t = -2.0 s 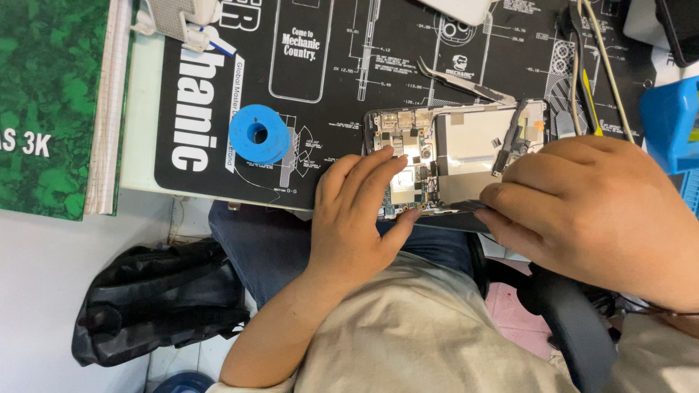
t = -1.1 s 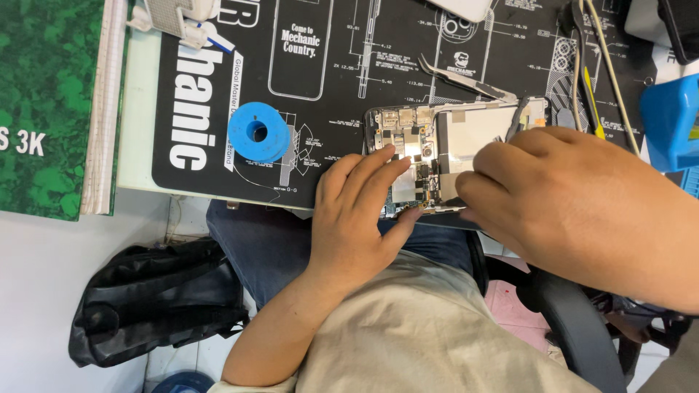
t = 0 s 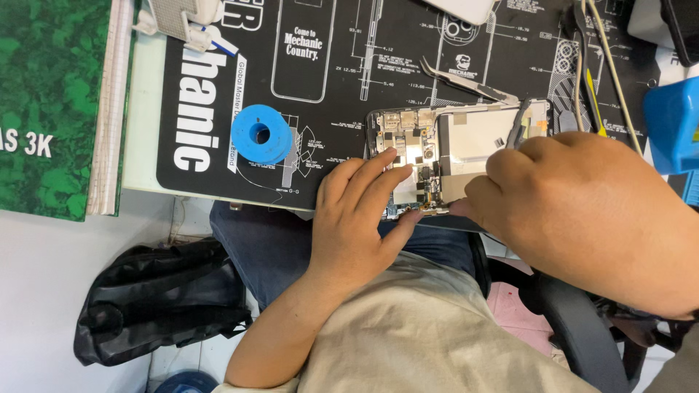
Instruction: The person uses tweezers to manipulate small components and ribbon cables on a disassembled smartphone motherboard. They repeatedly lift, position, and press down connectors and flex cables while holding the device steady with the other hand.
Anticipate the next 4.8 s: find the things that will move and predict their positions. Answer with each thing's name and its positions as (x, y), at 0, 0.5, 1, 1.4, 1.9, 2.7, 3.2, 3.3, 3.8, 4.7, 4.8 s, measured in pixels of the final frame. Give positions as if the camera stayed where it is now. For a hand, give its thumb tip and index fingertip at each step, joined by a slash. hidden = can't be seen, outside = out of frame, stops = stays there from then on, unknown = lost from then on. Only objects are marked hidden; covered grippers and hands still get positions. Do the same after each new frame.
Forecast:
silver precision screwdriver: hidden (462, 201) (504, 190) (509, 197) (517, 188) (500, 204) (500, 208) (518, 195) hidden hidden hidden
left hand: (416, 215)/(406, 171) (417, 215)/(407, 175) (429, 220)/(415, 192) (446, 209)/(438, 185) (433, 195)/(428, 181) (420, 217)/(419, 201) (424, 240)/(416, 183) (402, 231)/(359, 135) (391, 220)/(362, 138) (392, 220)/(367, 144) (391, 219)/(368, 144)
right hand: (476, 223)/(493, 199) (484, 217)/(497, 194) (531, 210)/(537, 182) (530, 222)/(548, 197) (529, 208)/(548, 185) (508, 214)/(521, 196) (516, 212)/(517, 195) (528, 206)/(532, 185) (470, 225)/(469, 201) (457, 229)/(464, 216) (460, 228)/(457, 215)

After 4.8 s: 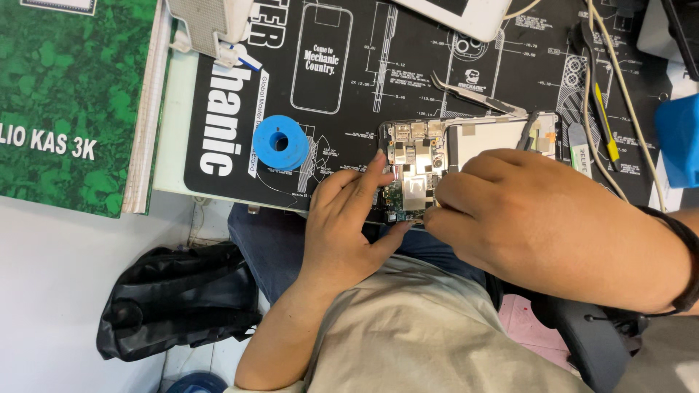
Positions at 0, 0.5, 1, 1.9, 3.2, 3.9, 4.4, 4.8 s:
left hand: (402, 227)/(381, 154) (401, 225)/(382, 156) (400, 225)/(384, 157) (401, 227)/(385, 161) (405, 228)/(389, 171) (464, 164)/(466, 141) (439, 153)/(436, 142) (432, 159)/(437, 146)
right hand: (467, 235)/(464, 222) (464, 231)/(457, 215) (463, 226)/(454, 208) (473, 230)/(459, 213) (536, 134)/(535, 129) (534, 147)/(539, 138) (534, 143)/(537, 133) (532, 146)/(534, 135)

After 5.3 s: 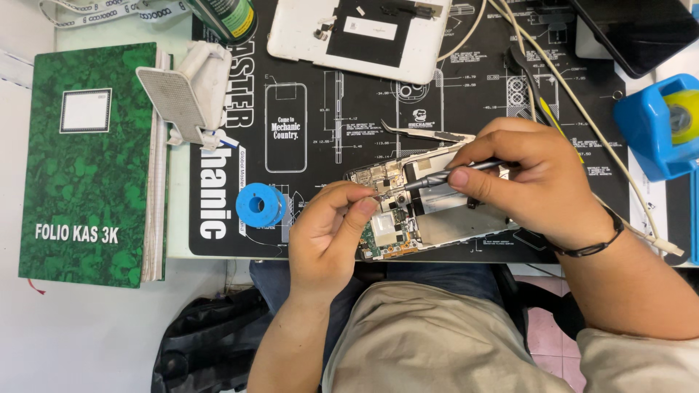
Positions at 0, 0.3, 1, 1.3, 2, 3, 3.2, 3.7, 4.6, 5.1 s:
silver precision screwdriver: (446, 176) (445, 177) (445, 180) (454, 159) (404, 166) (386, 173) (387, 173) (406, 167) (442, 157) (454, 170)
left hand: (368, 207)/(371, 194) (368, 208)/(372, 196) (371, 211)/(372, 198) (363, 197)/(334, 165) (362, 196)/(335, 161) (362, 193)/(341, 167) (364, 193)/(342, 169) (362, 193)/(343, 170) (364, 196)/(346, 178) (403, 213)/(386, 194)
right hand: (456, 181)/(457, 167) (454, 185)/(457, 166) (455, 188)/(460, 171) (457, 173)/(465, 154) (408, 175)/(414, 156) (395, 175)/(404, 155) (399, 172)/(406, 152) (402, 172)/(411, 158) (445, 168)/(449, 148) (460, 181)/(461, 160)

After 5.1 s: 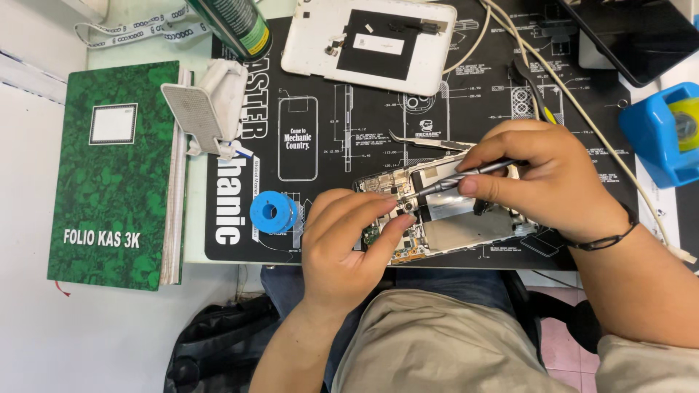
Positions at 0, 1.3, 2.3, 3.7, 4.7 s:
silver precision screwdriver: (459, 179) (462, 189) (458, 199) hidden hidden
left hand: (408, 221)/(391, 203) (396, 227)/(384, 218) (400, 246)/(382, 216) (372, 237)/(359, 195) (373, 237)/(359, 197)
right hand: (465, 190)/(466, 169) (471, 199)/(471, 179) (465, 203)/(465, 188) (410, 267)/(409, 244) (417, 261)/(414, 241)

